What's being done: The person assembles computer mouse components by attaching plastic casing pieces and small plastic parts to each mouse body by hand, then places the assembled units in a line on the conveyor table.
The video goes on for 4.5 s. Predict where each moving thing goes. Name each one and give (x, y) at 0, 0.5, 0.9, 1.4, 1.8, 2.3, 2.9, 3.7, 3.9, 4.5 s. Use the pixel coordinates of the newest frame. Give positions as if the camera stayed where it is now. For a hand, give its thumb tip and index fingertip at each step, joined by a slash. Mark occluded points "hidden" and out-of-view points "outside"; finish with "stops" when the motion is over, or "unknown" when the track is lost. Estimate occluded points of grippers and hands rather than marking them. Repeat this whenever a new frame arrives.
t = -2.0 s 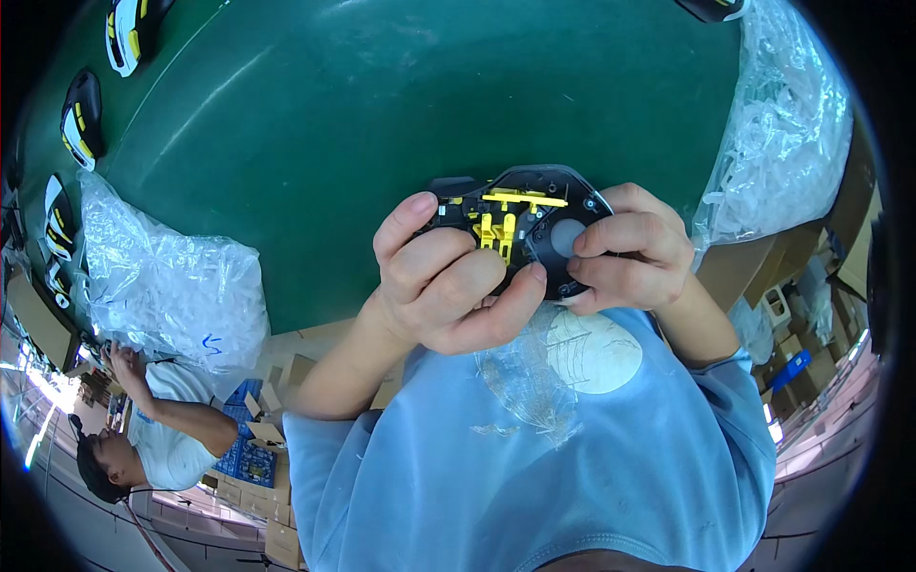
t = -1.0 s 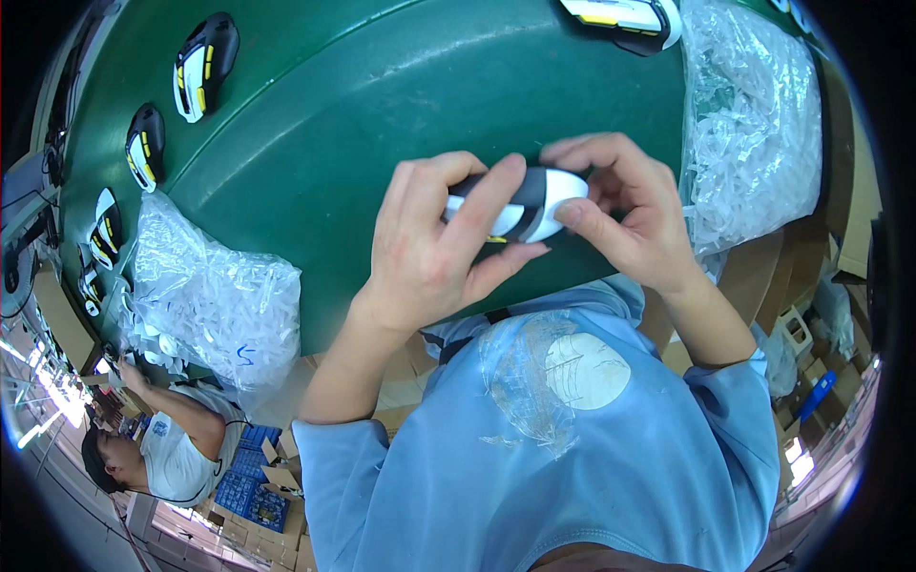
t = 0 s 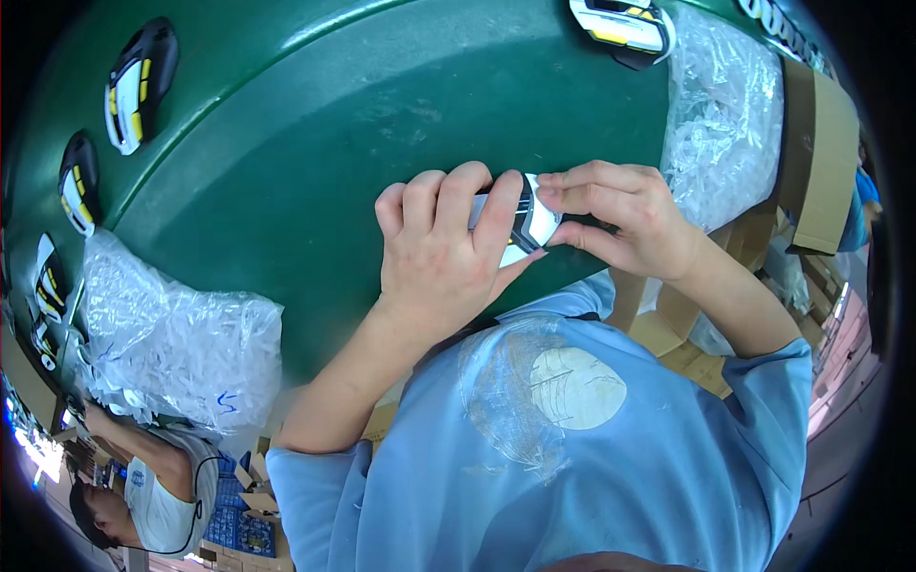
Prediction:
white, black and yellow mouse shell: (495, 219) (499, 216) (494, 213) (495, 232) (496, 252) (488, 253) (431, 208) (431, 238) (431, 238) (433, 227)
white rounded mouse rear cover: (544, 212) (537, 193) (532, 187) (533, 214) (539, 245) (525, 262) (551, 212) (575, 332) (596, 319) (494, 202)
left hand: (534, 247)/(511, 176) (527, 231)/(515, 167) (518, 218)/(496, 153) (504, 237)/(494, 172) (508, 264)/(482, 183) (495, 281)/(463, 214) (454, 222)/(412, 155) (563, 311)/(581, 309) (583, 323)/(584, 327) (461, 241)/(417, 182)
right hand: (561, 231)/(546, 196) (781, 173)/(763, 55) unknown

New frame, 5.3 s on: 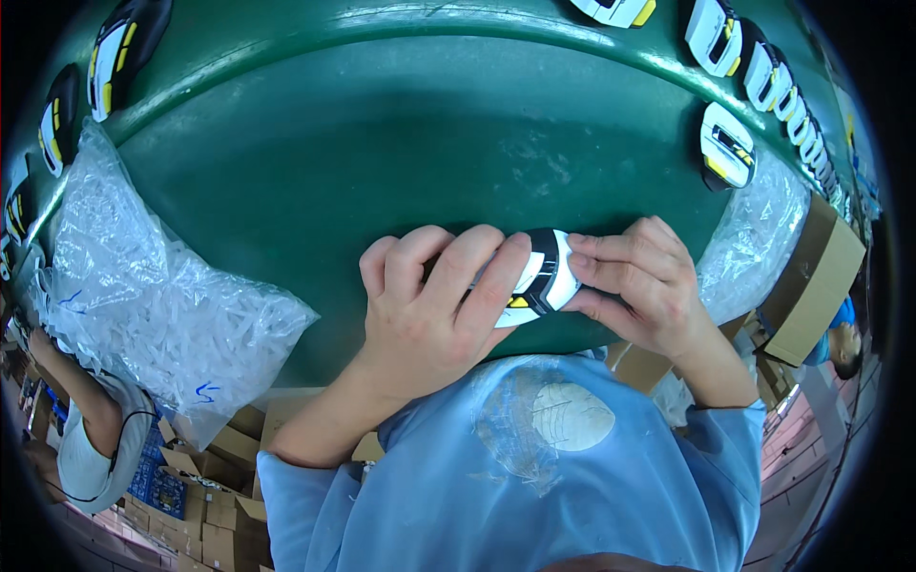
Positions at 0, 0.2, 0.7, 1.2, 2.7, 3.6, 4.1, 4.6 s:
white, black and yellow mouse shell: (515, 277) (517, 272) (513, 260) (513, 244) (499, 235) (492, 324) (490, 247) (500, 196)
white rounded mouse rear cover: (564, 270) (556, 261) (555, 250) (553, 230) (553, 226) (556, 337) (547, 233) (559, 193)
left hand: (521, 293)/(510, 239) (511, 288)/(510, 237) (520, 275)/(526, 204) (542, 262)/(544, 198) (524, 252)/(510, 195) (504, 357)/(498, 264) (493, 280)/(499, 206) (515, 232)/(485, 178)
right hand: (573, 300)/(573, 255) (571, 289)/(567, 251) (562, 272)/(563, 230) (560, 251)/(561, 211) unknown

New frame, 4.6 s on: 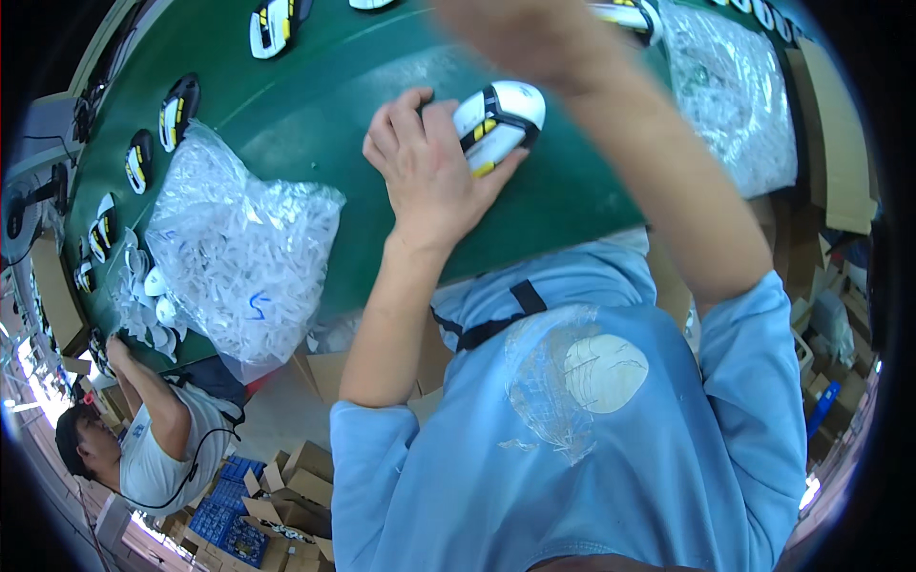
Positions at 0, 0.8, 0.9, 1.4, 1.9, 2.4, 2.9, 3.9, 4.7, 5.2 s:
white, black and yellow mouse shell: (485, 127) (491, 151) (482, 145) (469, 151) (476, 153) (479, 157) (477, 108) (504, 106) stops
white rounded mouse rear cover: (521, 104) (554, 142) (551, 158) (526, 179) (535, 181) (552, 176) (489, 159) hidden hidden hidden
left hand: (509, 153)/(458, 105) (530, 189)/(483, 95) (527, 171)/(481, 72) (492, 136)/(502, 69) (511, 149)/(529, 84) (540, 154)/(525, 83) (508, 131)/(466, 86) (454, 117)/(416, 42) (582, 90)/(549, 40) (591, 74)/(543, 64)
right hand: (364, 48)/outside (542, 176)/(520, 115) (529, 184)/(507, 128) (513, 181)/(494, 150) (526, 186)/(501, 153) (542, 184)/(515, 139) (538, 137)/(528, 99) (448, 95)/(424, 39) (623, 35)/(580, 18) (668, 50)/(613, 25)

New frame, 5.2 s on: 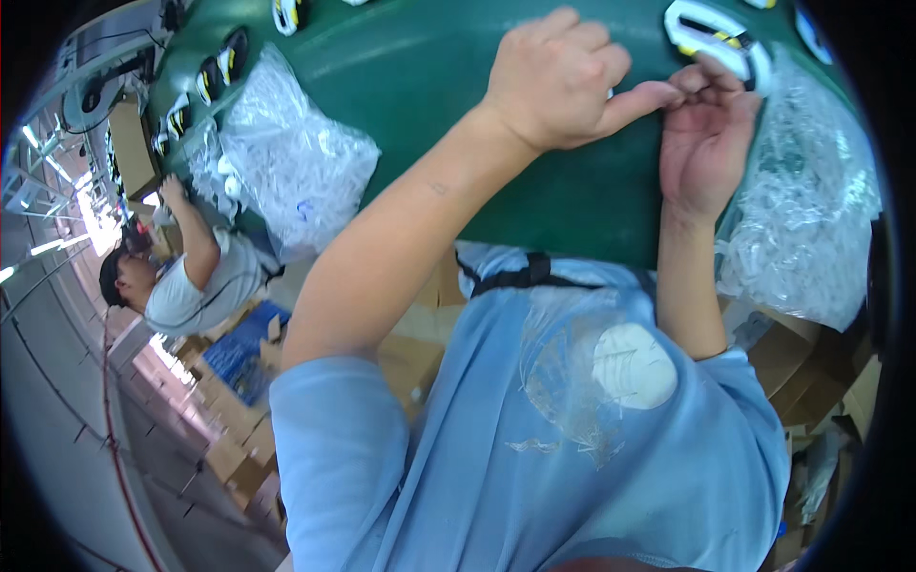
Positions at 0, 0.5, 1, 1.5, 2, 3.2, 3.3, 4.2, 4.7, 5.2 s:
white, black and yellow mouse shell: (563, 97) (563, 97) (563, 97) (563, 97) (515, 107) (480, 107) (474, 105) (536, 94) (566, 90) (582, 90)
white rounded mouse rear cover: hidden (529, 159) (529, 159) (529, 159) (541, 139) (537, 141) (541, 134) (559, 73) (566, 76) (574, 78)
left hand: (654, 103)/(603, 74) (574, 72)/(575, 73) (607, 119)/(566, 65) (582, 97)/(555, 60) (530, 161)/(526, 72) (508, 149)/(451, 30) (501, 130)/(438, 33) (546, 124)/(504, 61) (576, 115)/(523, 59) (582, 115)/(528, 71)
right hand: (764, 112)/(707, 55) (591, 51)/(581, 35) outside/(525, 16) (609, 6)/(555, 16) (590, 113)/(582, 92) (564, 83)/(510, 87) (564, 75)/(509, 87) unknown

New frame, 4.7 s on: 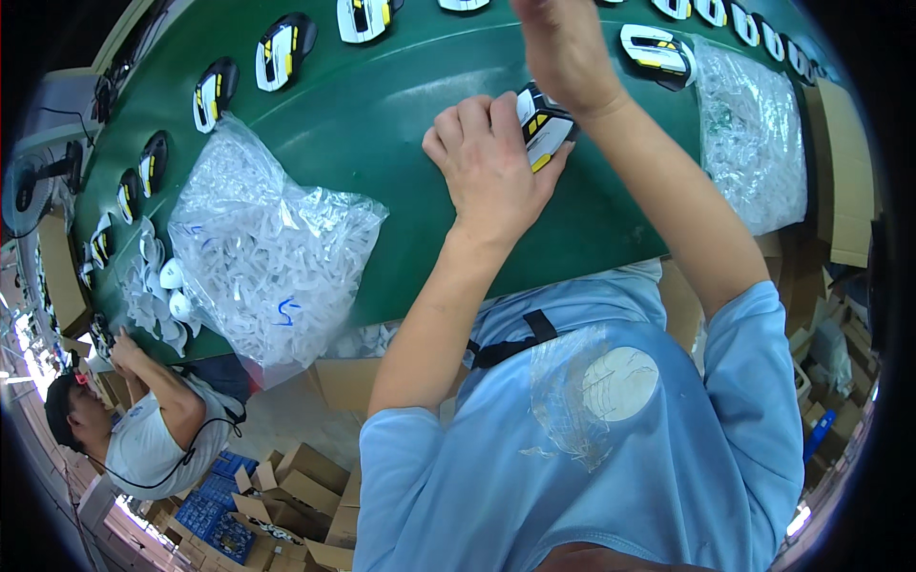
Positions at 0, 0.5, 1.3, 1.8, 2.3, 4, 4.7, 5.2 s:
white, black and yellow mouse shell: (538, 129) (538, 136) (547, 127) (544, 121) (628, 72) hidden hidden (821, 165)
white rounded mouse rear cover: (559, 104) (569, 104) (558, 106) (547, 109) (615, 60) hidden hidden hidden
white, black and yellow mouse shell: (657, 54) (657, 54) (657, 54) (642, 53) (807, 142) (811, 119) stops
white, black and yellow mouse shell with open rear: (283, 53) (283, 53) (283, 53) (283, 53) (283, 53) (308, 51) (569, 142) (580, 139)
small clear plastic insert: hidden hidden hidden hidden hidden hidden (705, 129) (603, 132)
left hand: (561, 144)/(514, 98) (565, 143)/(519, 108) (551, 155)/(510, 102) (514, 149)/(487, 84) (582, 97)/(567, 38) (331, 73)/(277, 40) (566, 161)/(579, 94) (583, 169)/(595, 100)
right hand: outside (448, 10)/outside (579, 123)/(573, 77) (618, 86)/(620, 18) (795, 138)/(814, 133) unknown

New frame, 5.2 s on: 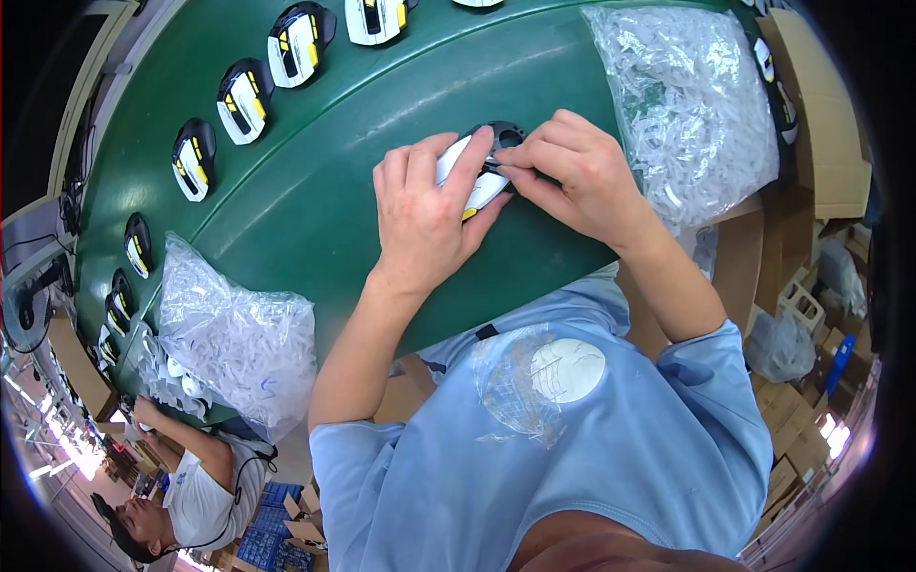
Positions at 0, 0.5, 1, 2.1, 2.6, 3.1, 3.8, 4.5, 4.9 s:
white, black and yellow mouse shell with open rear: (477, 169) (478, 160) (135, 230) (146, 222) stops
white, black and yellow mouse shell with open rear: (193, 157) (193, 157) (193, 157) (474, 142) (447, 157) (422, 168) (433, 155) (437, 165) (449, 155)
small clear plastic insert: hidden hidden hidden hidden (659, 88) (671, 96) (454, 197) (450, 146) (463, 150)
left hand: (490, 196)/(478, 127) (494, 187)/(485, 130) (159, 193)/(128, 211) (503, 161)/(471, 104) (461, 177)/(433, 114) (440, 182)/(406, 121) (454, 227)/(450, 223) (457, 179)/(427, 116) (474, 178)/(450, 125)
right hand: (515, 172)/(507, 158) (534, 238)/(486, 193) (524, 240)/(505, 204) (678, 79)/(676, 65) (673, 91)/(672, 81) (681, 95)/(669, 87) (494, 213)/(472, 194) (477, 156)/(461, 142) (505, 189)/(468, 156)

